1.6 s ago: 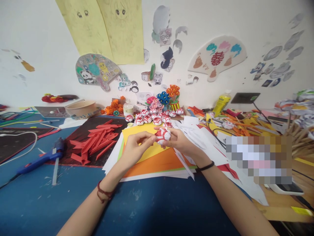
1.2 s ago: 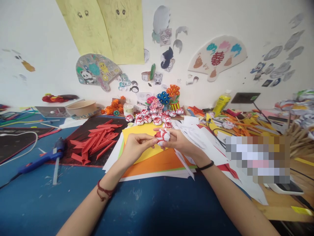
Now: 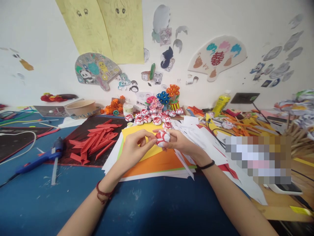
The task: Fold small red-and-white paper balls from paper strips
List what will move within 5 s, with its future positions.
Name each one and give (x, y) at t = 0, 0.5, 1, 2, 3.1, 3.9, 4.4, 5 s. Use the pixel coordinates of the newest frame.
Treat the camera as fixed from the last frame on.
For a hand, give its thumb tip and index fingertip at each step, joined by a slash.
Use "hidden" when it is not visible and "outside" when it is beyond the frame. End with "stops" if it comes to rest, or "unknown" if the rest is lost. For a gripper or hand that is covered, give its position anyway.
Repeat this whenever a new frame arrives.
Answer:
left hand: (156, 140)/(155, 141) (154, 140)/(154, 141) (157, 139)/(157, 142) (159, 142)/(156, 145) (154, 143)/(155, 144) (159, 142)/(156, 148) (159, 142)/(158, 146) (156, 140)/(156, 142)
right hand: (162, 145)/(154, 130) (159, 143)/(154, 133) (163, 145)/(154, 134) (164, 147)/(154, 136) (163, 149)/(154, 137) (169, 147)/(155, 141) (167, 147)/(156, 141) (165, 141)/(155, 127)

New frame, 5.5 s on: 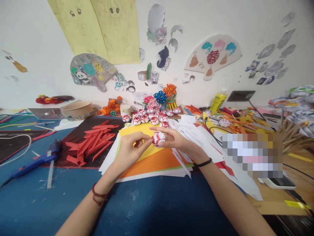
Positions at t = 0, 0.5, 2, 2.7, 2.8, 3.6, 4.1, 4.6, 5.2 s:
red-and-white folded paper ball: (159, 138) (157, 140) (159, 141) (156, 132) (156, 132) (156, 123) (154, 129) stops
left hand: (152, 140)/(151, 143) (149, 143)/(151, 145) (155, 143)/(154, 144) (152, 136)/(152, 137) (152, 134)/(151, 135) (151, 123)/(151, 124) (148, 129)/(149, 133) (148, 127)/(149, 131) (147, 127)/(148, 129)
right hand: (160, 145)/(151, 128) (157, 150)/(149, 133) (160, 149)/(150, 132) (159, 135)/(154, 125) (159, 135)/(155, 124) (159, 123)/(154, 116) (156, 128)/(152, 124) (157, 125)/(151, 124) (156, 125)/(149, 124)

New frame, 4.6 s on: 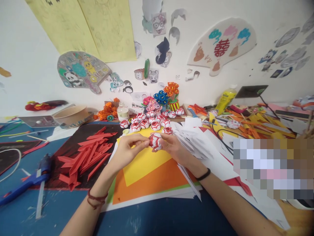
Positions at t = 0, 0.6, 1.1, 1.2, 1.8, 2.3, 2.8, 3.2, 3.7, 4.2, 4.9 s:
right hand: (160, 140)/(151, 136) (158, 139)/(149, 136) (158, 141)/(150, 137) (157, 141)/(151, 136) (158, 142)/(153, 135) (158, 147)/(153, 136) (158, 147)/(154, 136) (156, 151)/(155, 137) (153, 152)/(154, 138) (158, 147)/(153, 136) (157, 149)/(152, 137)

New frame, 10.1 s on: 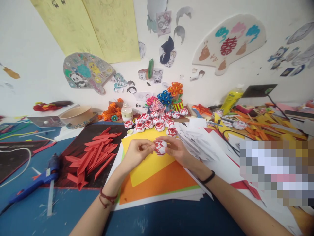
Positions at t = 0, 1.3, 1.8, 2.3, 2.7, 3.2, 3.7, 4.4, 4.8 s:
red-and-white folded paper ball: (161, 147) (163, 139) (162, 143) (162, 140) (162, 141) (162, 142) stops
left hand: (158, 146)/(156, 151) (155, 142)/(155, 144) (162, 149)/(159, 134) (159, 145)/(159, 143) (157, 146)/(157, 147) stops
right hand: (165, 149)/(158, 140) (170, 137)/(163, 131) (169, 135)/(160, 139) (169, 136)/(163, 132) (167, 138)/(164, 133) (166, 139)/(163, 133) (165, 140)/(164, 135) (166, 140)/(164, 134) (168, 139)/(164, 133)

